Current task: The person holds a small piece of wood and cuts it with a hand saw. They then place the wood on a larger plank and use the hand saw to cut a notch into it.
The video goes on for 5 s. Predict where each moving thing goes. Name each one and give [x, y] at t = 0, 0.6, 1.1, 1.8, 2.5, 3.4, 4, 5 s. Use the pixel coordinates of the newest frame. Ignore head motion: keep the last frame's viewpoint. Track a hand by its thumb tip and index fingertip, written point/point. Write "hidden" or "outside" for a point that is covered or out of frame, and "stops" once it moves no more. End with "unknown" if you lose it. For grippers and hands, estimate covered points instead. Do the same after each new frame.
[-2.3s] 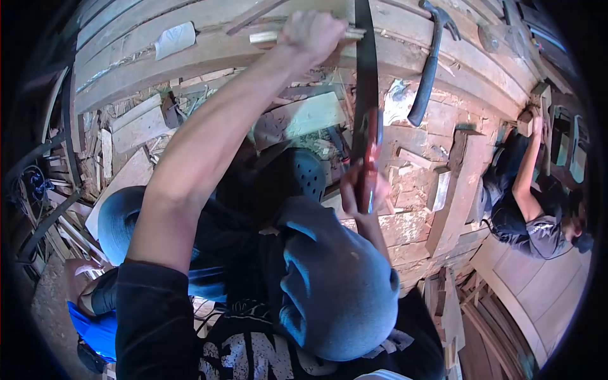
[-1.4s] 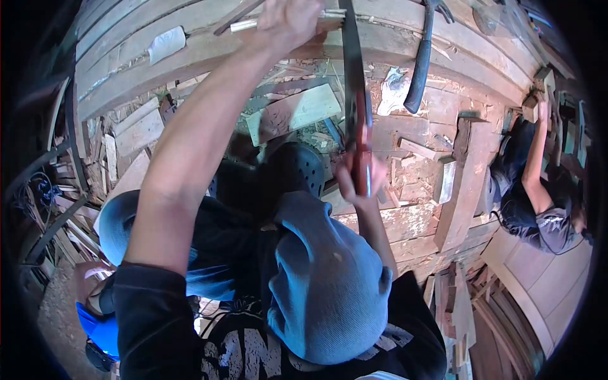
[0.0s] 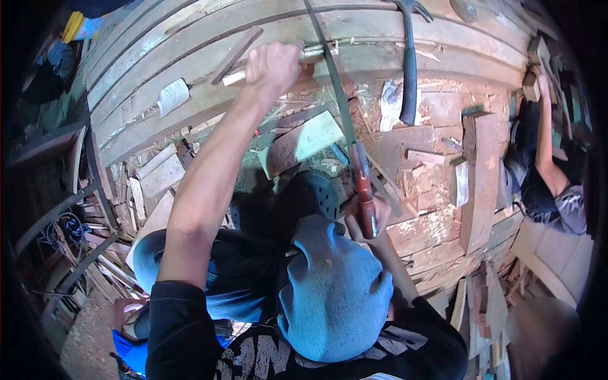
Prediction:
hand saw with red handle: [346, 119] [344, 99] [338, 96] [339, 86] [337, 86] [343, 102] [340, 107] [336, 91]
small flat taped wood piece: [275, 64] [271, 59] [273, 55] [271, 55] [273, 58] [277, 79] stops
left hand: [298, 65]/[295, 53] [289, 57]/[290, 57] [290, 50]/[290, 50] [303, 72]/[292, 52] [296, 54]/[294, 53] [291, 71]/[291, 70] [314, 95]/[302, 54] [309, 81]/[307, 52]
right hand: [356, 187]/[356, 189] [356, 192]/[363, 193] [354, 184]/[357, 178] [356, 178]/[360, 172] [355, 186]/[368, 164] [350, 197]/[362, 207] [343, 204]/[352, 205] [336, 174]/[339, 172]

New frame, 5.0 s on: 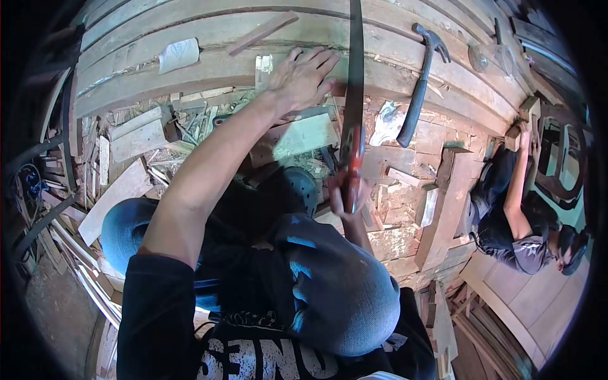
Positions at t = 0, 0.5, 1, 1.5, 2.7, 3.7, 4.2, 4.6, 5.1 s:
left hand: [331, 82]/[338, 54] [334, 84]/[337, 55] [327, 106]/[334, 52] [318, 97]/[333, 50] [318, 89]/[334, 50] [313, 89]/[335, 56] [317, 79]/[334, 50] [320, 85]/[336, 49] [317, 88]/[334, 52]
right hand: [333, 176]/[338, 175] [335, 184]/[342, 187] [327, 171]/[342, 167] [344, 195]/[344, 198] [342, 172]/[339, 183] [336, 182]/[342, 188] [334, 183]/[338, 196] [320, 177]/[330, 183] [335, 188]/[333, 200]

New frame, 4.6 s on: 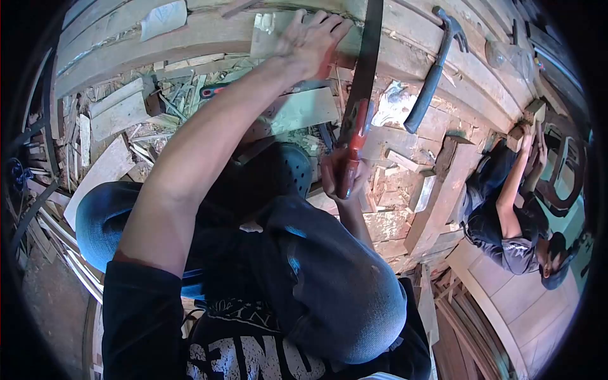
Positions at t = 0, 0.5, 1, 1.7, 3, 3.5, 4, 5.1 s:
hand saw with red handle: [364, 81] [365, 89] [365, 83] [365, 79] [367, 72] [364, 87] [370, 66] [367, 104]
right hand: [320, 161]/[331, 168] [337, 175]/[333, 187] [348, 166]/[334, 179] [324, 164]/[334, 174] [332, 160]/[335, 174] [337, 185]/[341, 192] [353, 157]/[333, 171] [329, 198]/[339, 211]

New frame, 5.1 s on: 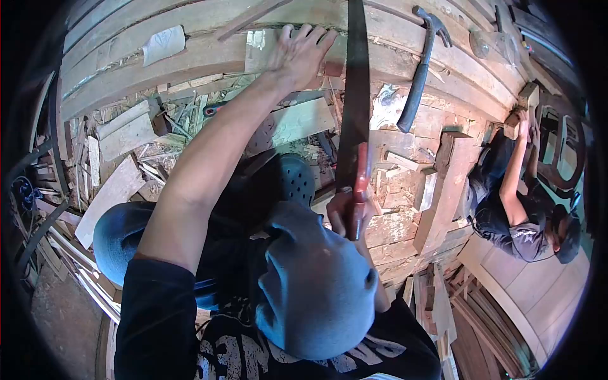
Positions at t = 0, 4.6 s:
small flat taped wood piece: [293, 52] [283, 23]
left hand: [316, 68]/[331, 29] [327, 50]/outside
right hand: [330, 200]/[341, 211] [330, 217]/[342, 223]

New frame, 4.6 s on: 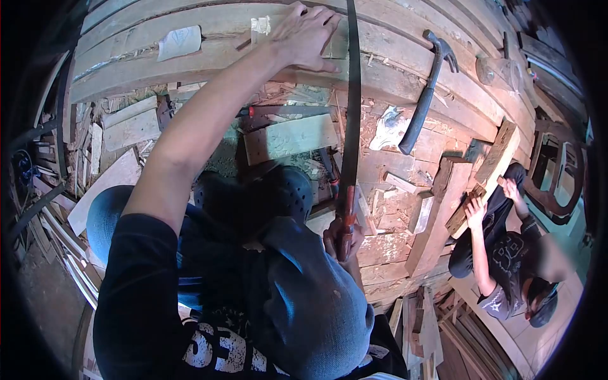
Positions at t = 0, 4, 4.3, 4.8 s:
hand saw with red handle: [352, 128] [355, 107] [360, 129] [359, 118]
right hand: [325, 232]/[336, 239] [358, 205]/[349, 210] [358, 234]/[351, 236] [361, 215]/[352, 225]

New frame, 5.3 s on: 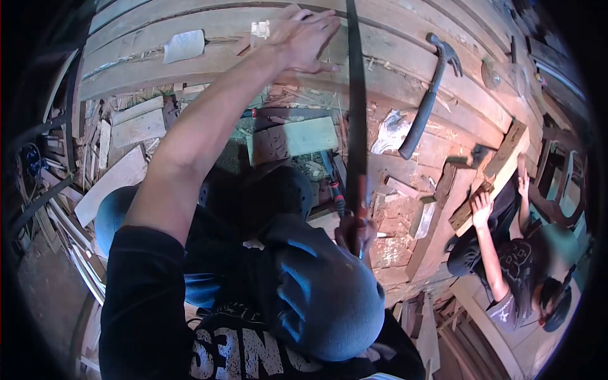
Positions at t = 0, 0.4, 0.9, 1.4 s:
hand saw with red handle: [358, 125] [360, 123] [351, 101] [353, 83]
right hand: [361, 211]/[349, 212] [343, 217]/[352, 221] [322, 197]/[330, 203] [333, 177]/[344, 188]

